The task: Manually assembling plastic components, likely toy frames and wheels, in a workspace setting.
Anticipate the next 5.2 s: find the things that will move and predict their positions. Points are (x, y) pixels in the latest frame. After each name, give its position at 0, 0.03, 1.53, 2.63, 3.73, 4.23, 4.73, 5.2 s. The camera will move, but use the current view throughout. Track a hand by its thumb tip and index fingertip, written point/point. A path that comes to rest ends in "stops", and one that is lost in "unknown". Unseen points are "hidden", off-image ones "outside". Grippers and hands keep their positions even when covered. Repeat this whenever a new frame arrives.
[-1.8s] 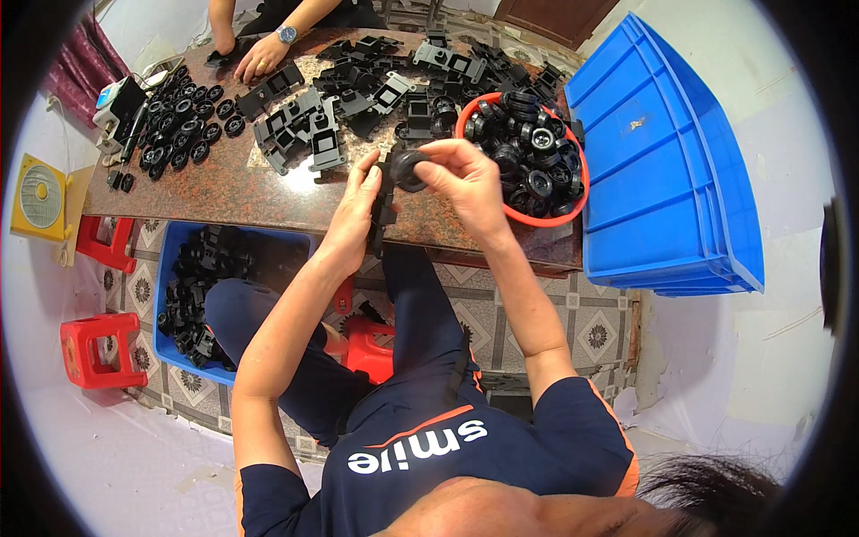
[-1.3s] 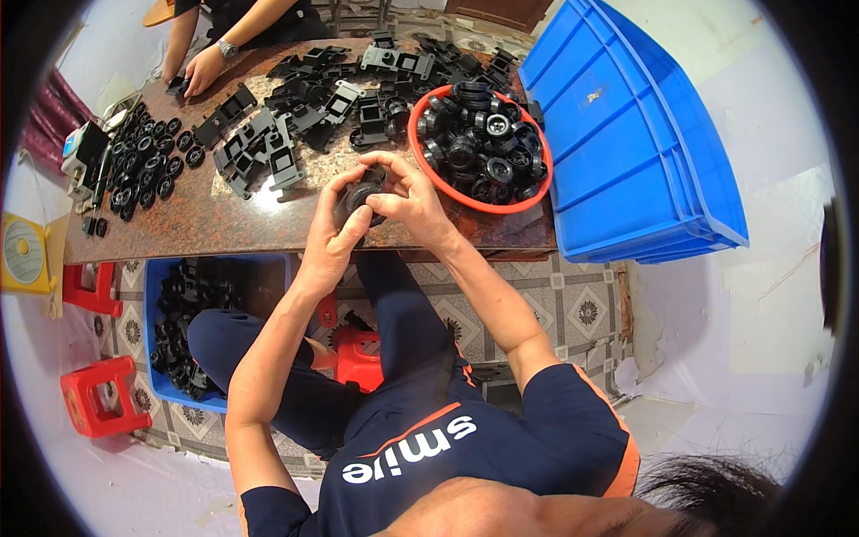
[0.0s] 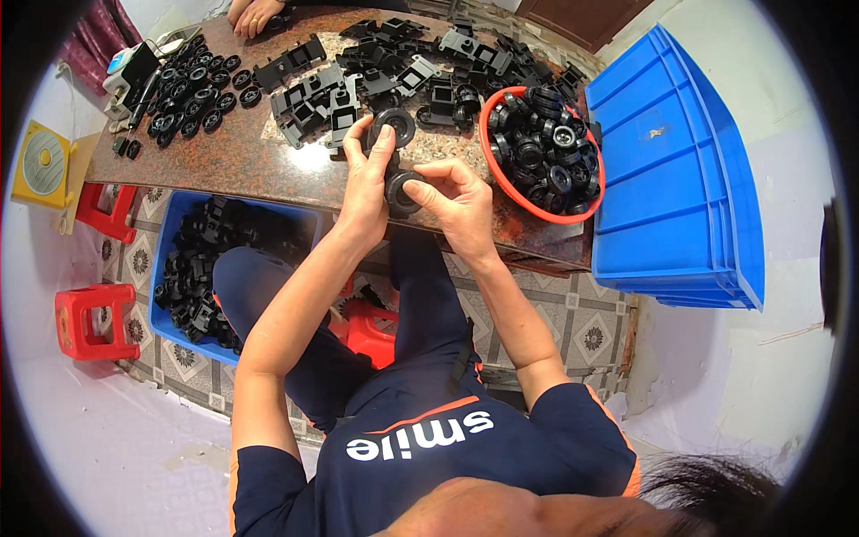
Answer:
black plastic toy chassis: (391, 164) (391, 164) (425, 226) (416, 197) (395, 187) (391, 179) (381, 167) (217, 254)
black toy wheel: (393, 129) (393, 129) (460, 204) hidden hidden hidden hidden hidden
black toy wheel: (407, 192) (405, 193) (443, 259) hidden hidden hidden hidden hidden
black toy wheel: hidden hidden hidden (439, 189) (391, 147) (392, 146) (381, 126) hidden
black toy wheel: hidden hidden hidden hidden hidden (419, 200) (397, 189) hidden
left hand: (383, 125)/(375, 120) (384, 126)/(376, 120) (413, 211)/(439, 178) (449, 224)/(414, 151) (397, 145)/(370, 129) (402, 147)/(360, 129) (389, 177)/(359, 138) (226, 215)/(244, 251)
right hand: (407, 186)/(414, 172) (406, 187)/(414, 172) (551, 178)/(548, 148) (440, 185)/(452, 164) (556, 130)/(571, 128) (421, 197)/(421, 184) (391, 178)/(390, 141) (357, 131)/(366, 123)

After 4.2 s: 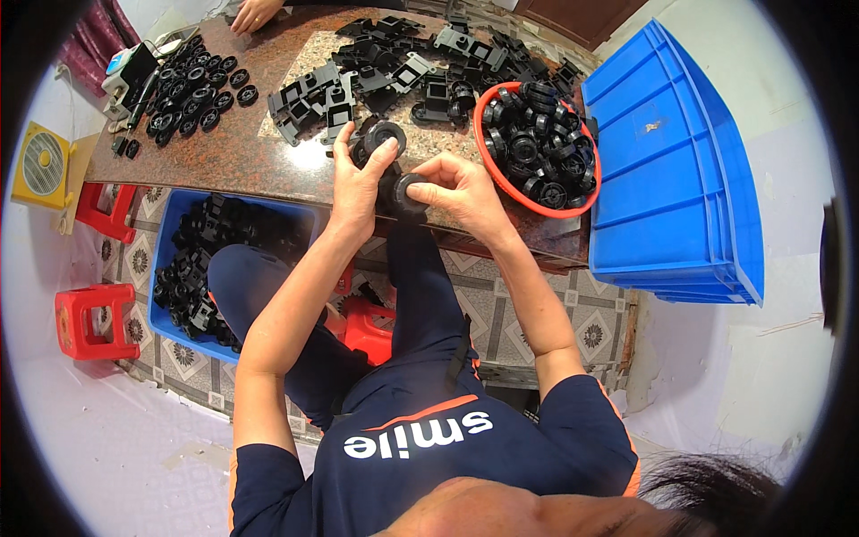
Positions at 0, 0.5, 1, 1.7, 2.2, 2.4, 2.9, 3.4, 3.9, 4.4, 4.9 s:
black plastic toy chassis: (384, 175) (373, 163) (214, 252) hidden hidden hidden hidden hidden hidden hidden hidden
black plastic toy chassis: (338, 110) (338, 110) (347, 119) (399, 186) (394, 181) (390, 185) (397, 211) (388, 161) (362, 166) (375, 167) (375, 158)
black toy wheel: (384, 141) (372, 122) hidden hidden hidden hidden hidden hidden hidden hidden hidden
black toy wheel: (411, 195) (389, 184) hidden hidden hidden hidden hidden hidden hidden hidden hidden
black toy wheel: hidden hidden hidden (543, 94) (537, 97) (457, 126) (413, 140) (463, 135) (420, 163) (433, 156) (407, 195)
left hand: (393, 141)/(353, 126) (381, 171)/(351, 134) (223, 213)/(241, 249) (418, 180)/(404, 161) (393, 155)/(390, 148) (382, 150)/(388, 150) (398, 167)/(412, 178) (353, 152)/(405, 155) (354, 151)/(363, 150) (380, 137)/(376, 138) (383, 137)/(379, 129)
right hand: (413, 191)/(413, 178) (382, 172)/(382, 136) (351, 128)/(361, 121) (537, 93)/(552, 80) (538, 95)/(536, 92) (479, 132)/(466, 117) (413, 156)/(429, 137) (449, 129)/(468, 139) (403, 167)/(427, 165) (434, 158)/(448, 140) (416, 188)/(415, 170)

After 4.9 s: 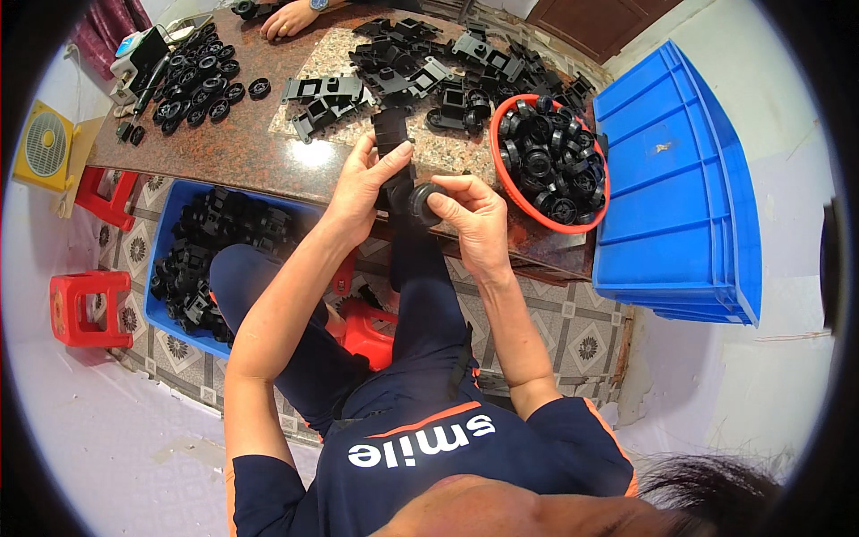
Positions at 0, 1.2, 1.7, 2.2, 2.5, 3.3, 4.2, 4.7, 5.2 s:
black plastic toy chassis: (396, 164) (428, 168) (414, 175) (422, 186) (425, 189) (451, 223) (418, 199) (424, 204) (424, 211)
black toy wheel: (427, 204) (435, 206) (418, 214) (432, 228) (435, 232) hidden hidden hidden hidden
black toy wheel: hidden hidden (539, 159) (507, 159) (449, 179) (460, 218) hidden hidden hidden
black toy wheel: hidden hidden hidden hidden hidden hidden (554, 154) (448, 183) (443, 188)
left hand: (407, 143)/(402, 134) (446, 221)/(416, 132) (426, 175)/(409, 149) (443, 206)/(416, 160) (444, 211)/(424, 155) (446, 220)/(439, 155) (445, 201)/(414, 139) (453, 225)/(425, 142) (451, 215)/(425, 144)
right hand: (436, 198)/(436, 180) (444, 200)/(433, 168) (532, 162)/(543, 145) (513, 165)/(523, 152) (457, 182)/(458, 167) (467, 227)/(468, 159) (545, 159)/(553, 154) (466, 186)/(466, 165) (457, 192)/(458, 172)

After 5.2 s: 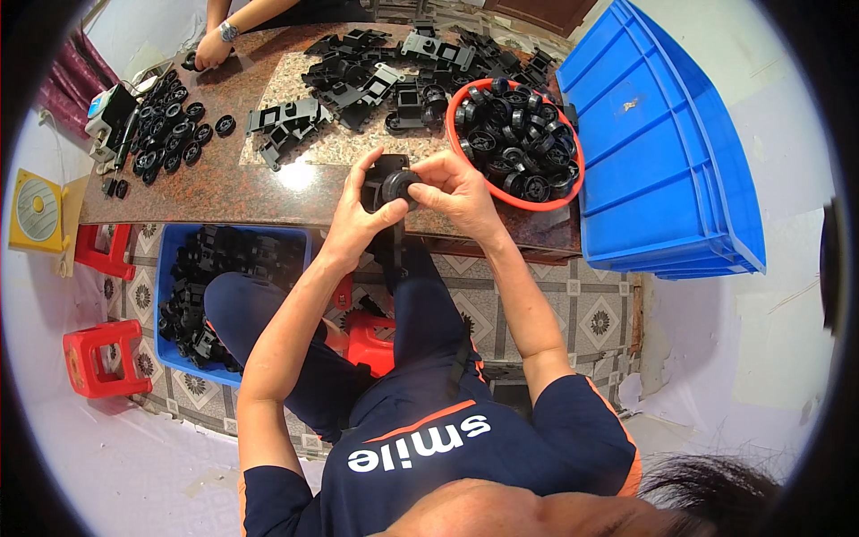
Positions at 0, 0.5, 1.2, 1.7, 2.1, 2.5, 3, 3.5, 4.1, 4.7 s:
black plastic toy chassis: (387, 215) (401, 223) (368, 198) (362, 191) (320, 203) hidden hidden hidden hidden hidden
black plastic toy chassis: hidden hidden hidden hidden hidden hidden (302, 101) (341, 131) (375, 177) (371, 194)
black toy wheel: (400, 189) (410, 199) (354, 155) (355, 158) (315, 170) hidden hidden hidden hidden hidden
black toy wheel: hidden hidden (403, 192) (385, 204) (346, 219) hidden hidden hidden hidden hidden
black toy wheel: hidden hidden hidden hidden hidden hidden hidden hidden (430, 122) (383, 154)
left hand: (410, 214)/(379, 151) (408, 199)/(392, 161) (357, 155)/(335, 155) (362, 158)/(331, 153) (338, 213)/(275, 166) (164, 205)/(139, 215) (245, 162)/(239, 161) (341, 126)/(337, 117) (368, 145)/(380, 143) (387, 160)/(389, 159)
right hand: (414, 191)/(413, 171) (432, 182)/(418, 151) (419, 184)/(408, 168) (390, 196)/(376, 184) (345, 200)/(331, 185) (248, 192)/(244, 170) (304, 105)/(304, 100) (461, 91)/(471, 82) (436, 151)/(433, 129) (401, 173)/(395, 158)

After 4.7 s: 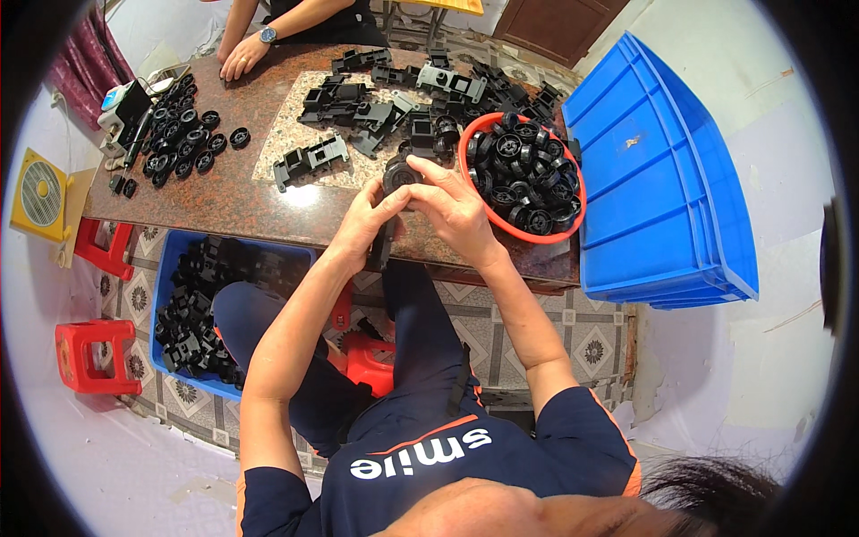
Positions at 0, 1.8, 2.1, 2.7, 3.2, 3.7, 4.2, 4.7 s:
black plastic toy chassis: (385, 219) (370, 189) (375, 190) (395, 192) (397, 212) (403, 213) (391, 245) (397, 223)
black toy wheel: (401, 181) (365, 152) (370, 153) (389, 158) (401, 182) (417, 192) (425, 239) hidden
black toy wheel: hidden (395, 203) (390, 209) (416, 211) (419, 232) (421, 245) hidden hidden
left hand: (405, 188)/(404, 186) (375, 159)/(356, 150) (382, 162)/(362, 152) (416, 209)/(390, 159) (422, 235)/(378, 155) (426, 257)/(386, 160) (396, 227)/(415, 197) (420, 226)/(388, 170)
right hand: (417, 201)/(413, 186) (401, 199)/(394, 187) (401, 200)/(397, 188) (423, 201)/(409, 182) (420, 226)/(403, 196) (419, 241)/(393, 211) (454, 208)/(447, 155) (496, 142)/(502, 131)

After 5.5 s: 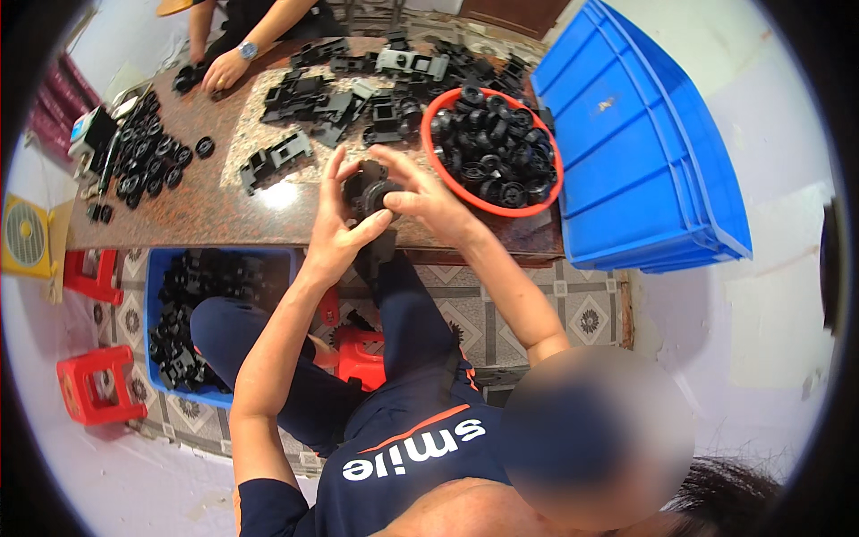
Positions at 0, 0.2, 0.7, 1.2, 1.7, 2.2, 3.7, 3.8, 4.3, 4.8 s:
black plastic toy chassis: (372, 222) (380, 228) (350, 204) (340, 196) (337, 199) (280, 205) hidden hidden hidden hidden
black plastic toy chassis: (275, 161) (275, 161) (275, 161) (275, 161) (275, 161) (275, 161) (357, 177) (366, 180) (381, 203) (383, 225)
black toy wheel: (384, 200) (385, 206) (334, 163) (339, 162) (337, 163) (265, 174) hidden hidden hidden hidden
black toy wheel: hidden hidden (500, 128) (366, 213) (363, 214) (299, 219) hidden hidden hidden hidden
black toy wheel: hidden hidden hidden hidden hidden hidden (457, 140) (434, 148) (389, 168) (392, 197)
left hand: (390, 213)/(346, 150) (391, 215)/(351, 153) (331, 166)/(319, 154) (344, 168)/(303, 151) (336, 163)/(310, 152) (270, 217)/(253, 187) (388, 194)/(342, 149) (399, 204)/(346, 144) (406, 232)/(363, 149) (396, 204)/(390, 172)
right hand: (385, 197)/(376, 154) (392, 203)/(373, 167) (493, 134)/(488, 121) (366, 207)/(368, 193) (367, 198)/(367, 181) (289, 211)/(283, 189) (460, 138)/(463, 122) (444, 142)/(443, 124) (393, 166)/(396, 149) (397, 189)/(381, 166)

